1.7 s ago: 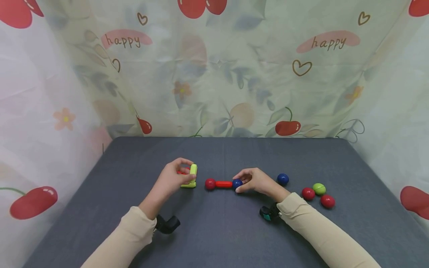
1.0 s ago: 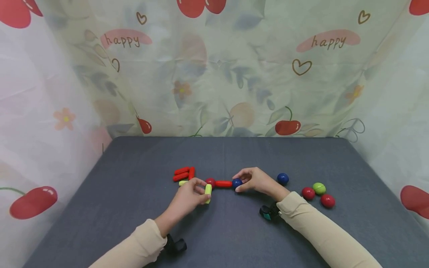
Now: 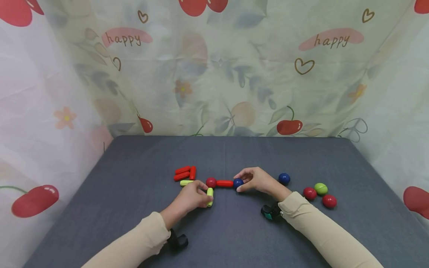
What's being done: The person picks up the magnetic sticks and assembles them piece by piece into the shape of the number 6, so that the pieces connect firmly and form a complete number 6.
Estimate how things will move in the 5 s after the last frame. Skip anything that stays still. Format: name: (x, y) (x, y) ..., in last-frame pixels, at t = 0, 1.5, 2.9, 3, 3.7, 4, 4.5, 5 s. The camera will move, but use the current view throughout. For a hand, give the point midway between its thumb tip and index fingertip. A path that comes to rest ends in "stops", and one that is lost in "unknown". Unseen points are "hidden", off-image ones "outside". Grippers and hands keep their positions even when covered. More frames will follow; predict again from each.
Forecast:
right hand: (235, 182) (235, 182) (269, 162) (274, 162) (319, 174) (330, 181) (336, 192) (332, 194)

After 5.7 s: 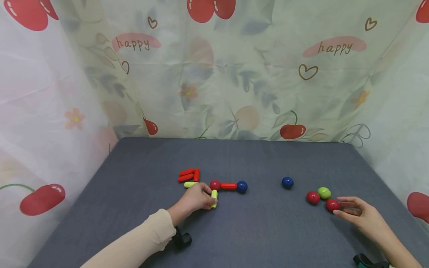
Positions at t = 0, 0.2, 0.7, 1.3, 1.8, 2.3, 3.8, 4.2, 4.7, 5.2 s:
red magnetic ball: (332, 205) (333, 205) (332, 205) (331, 208) (332, 208) (330, 205) (290, 208) (273, 211) (257, 213) (241, 215)
right hand: (331, 201) (330, 201) (329, 201) (326, 203) (328, 203) (326, 201) (284, 203) (268, 206) (252, 210) (237, 211)

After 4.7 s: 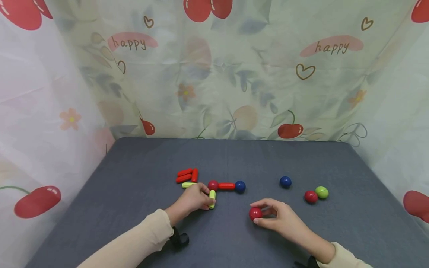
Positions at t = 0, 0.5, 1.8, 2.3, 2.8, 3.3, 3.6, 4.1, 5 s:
red magnetic ball: (255, 214) (239, 215) (214, 213) stops
left hand: (213, 197) (213, 196) (213, 196) (213, 195) (214, 194) (214, 194) (214, 194) (204, 183) (192, 180)
right hand: (250, 210) (235, 211) (214, 209) stops

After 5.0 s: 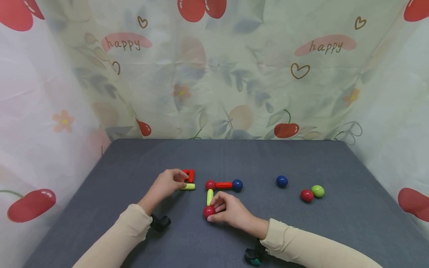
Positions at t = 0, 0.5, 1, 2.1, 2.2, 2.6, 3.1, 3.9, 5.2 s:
lime green magnetic stick: (188, 186) (188, 188) (189, 188) (190, 197) (191, 202) (196, 220) (204, 234) (207, 229) (208, 229)
left hand: (188, 180) (191, 185) (192, 186) (193, 192) (195, 196) (200, 213) (206, 226) (209, 223) (209, 222)
right hand: (210, 209) (210, 208) (210, 209) (210, 206) (210, 206) (210, 206) (210, 206) (210, 206) (216, 196)

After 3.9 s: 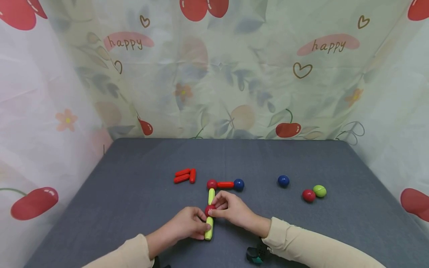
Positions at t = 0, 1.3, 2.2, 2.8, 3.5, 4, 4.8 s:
right hand: (211, 205) (218, 196) (267, 160) (303, 162) (316, 182) (315, 187) (314, 188)

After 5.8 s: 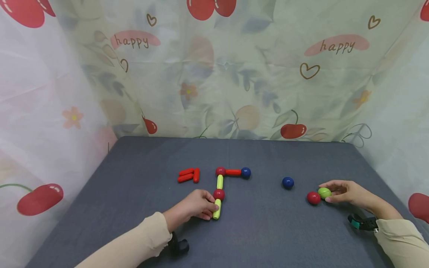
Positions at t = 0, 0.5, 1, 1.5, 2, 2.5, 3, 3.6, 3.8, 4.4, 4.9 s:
lime green magnetic ball: (324, 194) (325, 192) (319, 169) (277, 179) (250, 196) (230, 211) (221, 220) (218, 224) stops
right hand: (319, 190) (320, 189) (313, 168) (272, 176) (246, 192) (228, 207) (220, 216) (218, 220) stops

